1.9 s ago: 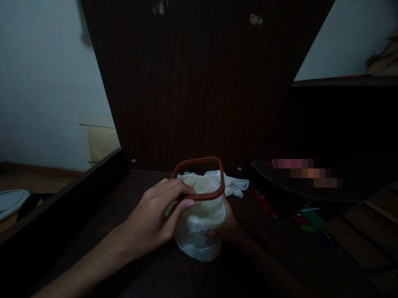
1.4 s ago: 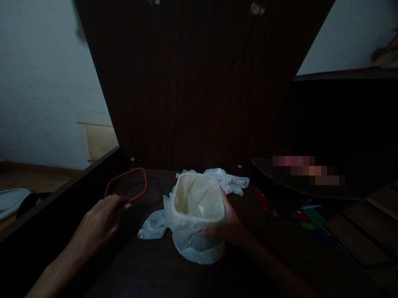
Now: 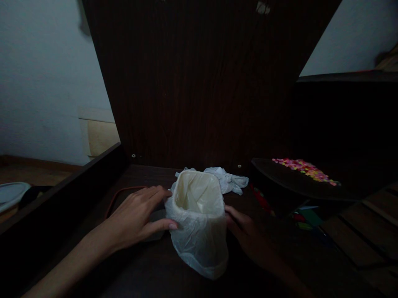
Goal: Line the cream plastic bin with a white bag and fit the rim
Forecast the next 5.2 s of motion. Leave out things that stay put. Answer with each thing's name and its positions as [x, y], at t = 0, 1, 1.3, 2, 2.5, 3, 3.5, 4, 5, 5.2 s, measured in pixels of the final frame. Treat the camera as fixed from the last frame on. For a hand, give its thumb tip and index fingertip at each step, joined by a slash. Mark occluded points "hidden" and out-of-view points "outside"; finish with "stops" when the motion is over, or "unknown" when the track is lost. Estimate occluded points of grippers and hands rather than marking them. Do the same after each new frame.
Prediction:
empty white plastic bag: [198, 219] [191, 206] [197, 176] [190, 143] [201, 138] [207, 132] [210, 135] [205, 136] [172, 158] [168, 170]
left hand: [177, 224]/[172, 201] [194, 154]/[194, 158] [202, 146]/[209, 148] [177, 141]/[192, 134] [205, 161]/[206, 162] [200, 154]/[207, 152] [199, 157]/[212, 150] [200, 155]/[205, 153] [165, 160]/[169, 156] [168, 171]/[166, 166]
right hand: [221, 214]/[213, 209] [214, 213]/[210, 177] [215, 176]/[205, 151] [207, 143]/[211, 127] [206, 132]/[202, 132] [225, 126]/[203, 128] [215, 139]/[216, 139] [209, 131]/[201, 132] [217, 144]/[212, 141] [223, 150]/[218, 153]

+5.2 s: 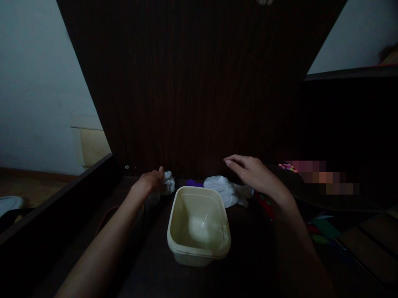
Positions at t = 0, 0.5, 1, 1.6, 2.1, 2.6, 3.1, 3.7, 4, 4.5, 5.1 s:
white plastic bag with contents: [226, 190] [224, 190] [227, 187] [229, 158] [195, 190] [205, 202] [200, 209] [201, 218] [202, 215] [202, 211] [206, 211]
left hand: [166, 183]/[164, 177] [163, 183]/[164, 168] [175, 169]/[174, 166] [193, 189]/[196, 189] unknown
right hand: [226, 161]/[220, 163] [223, 191]/[224, 182] [227, 182]/[229, 181] [250, 145]/[245, 144] [218, 186]/[206, 183] [223, 196]/[205, 183] [216, 207]/[198, 197] [206, 222]/[187, 200] [221, 200]/[199, 194] [213, 174]/[201, 172] [210, 170]/[204, 162]

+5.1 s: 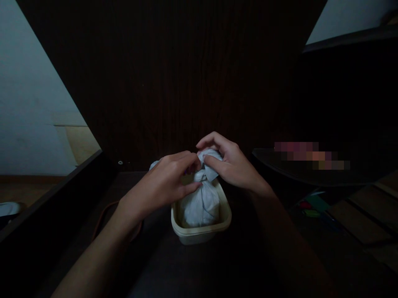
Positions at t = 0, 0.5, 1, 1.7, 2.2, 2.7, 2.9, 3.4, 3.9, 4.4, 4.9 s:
left hand: [200, 183]/[198, 174] [192, 167]/[198, 162] [192, 160]/[183, 148] [188, 160]/[174, 146] [190, 160]/[176, 147] [188, 161]/[175, 148] [189, 161]/[173, 148] [189, 160]/[174, 149] [190, 156]/[176, 145] [191, 156]/[179, 149] [184, 153]/[173, 142]
right hand: [204, 157]/[197, 149] [210, 153]/[199, 150] [195, 165]/[192, 165] [198, 172]/[210, 171] [187, 169]/[195, 168] [195, 172]/[198, 171] [196, 169]/[202, 171] [198, 168]/[201, 167] [195, 167]/[194, 162] [194, 166]/[201, 166] [200, 158]/[201, 156]

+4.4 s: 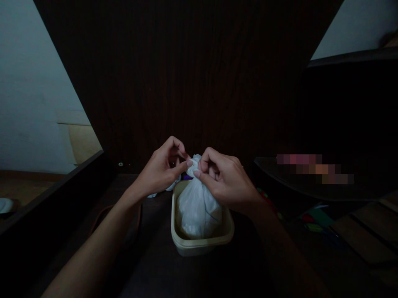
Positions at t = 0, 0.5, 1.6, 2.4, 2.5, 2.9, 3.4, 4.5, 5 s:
left hand: [195, 163]/[183, 155] [188, 159]/[177, 147] [189, 160]/[191, 159] [192, 164]/[192, 159] [189, 162]/[190, 160] [197, 163]/[191, 158] [192, 163]/[194, 165] [197, 191]/[205, 177] [192, 180]/[198, 178]
right hand: [198, 173]/[205, 175] [204, 166]/[206, 164] [203, 172]/[204, 169] [198, 184]/[197, 181] [200, 191]/[202, 189] [193, 195]/[199, 180] [226, 204]/[243, 205] [220, 144]/[225, 141] [217, 147]/[221, 146]

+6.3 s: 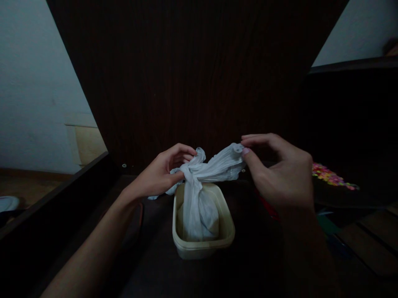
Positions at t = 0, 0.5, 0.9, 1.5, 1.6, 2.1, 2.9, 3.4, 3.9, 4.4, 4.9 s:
white plastic bag with contents: [200, 199] [201, 208] [200, 208] [203, 186] [202, 186] [203, 178] [195, 181] [205, 201] [196, 219] [195, 226] [194, 235]
left hand: [194, 173]/[197, 156] [201, 167]/[197, 165] [197, 186]/[203, 168] [201, 185]/[207, 149] [202, 177]/[205, 149] [187, 163]/[192, 172] [193, 175]/[193, 146] [196, 198]/[204, 196] [141, 230]/[154, 233] [162, 240]/[164, 212] [171, 204]/[175, 199]
right hand: [245, 148]/[241, 145] [212, 186]/[198, 182] [208, 189]/[193, 180] [206, 162]/[199, 152] [208, 162]/[196, 154] [223, 155]/[217, 150] [215, 157]/[217, 158] [220, 176]/[203, 165] [255, 243]/[235, 237] [232, 258]/[220, 259] [230, 210]/[231, 222]

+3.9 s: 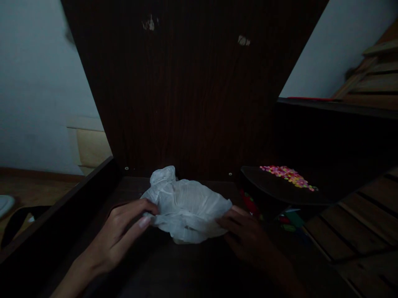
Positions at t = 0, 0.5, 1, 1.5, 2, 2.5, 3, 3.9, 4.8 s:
white plastic bag with contents: [188, 211] [188, 219] [187, 223] [189, 225] [189, 216] [190, 219] [190, 222] stops
left hand: [152, 216]/[159, 219] [163, 228]/[164, 208] [170, 201]/[173, 197] [176, 200]/[173, 194] [171, 177]/[169, 171] [172, 187]/[171, 185] [177, 225]/[183, 220] [176, 234]/[171, 236] [165, 223]/[165, 231]
right hand: [230, 228]/[216, 224] [216, 243]/[207, 244] [214, 205]/[216, 215] [214, 203]/[219, 215] [207, 185]/[211, 191] [204, 187]/[205, 190] [206, 235]/[205, 230] [221, 225]/[217, 229] [227, 211]/[230, 218]

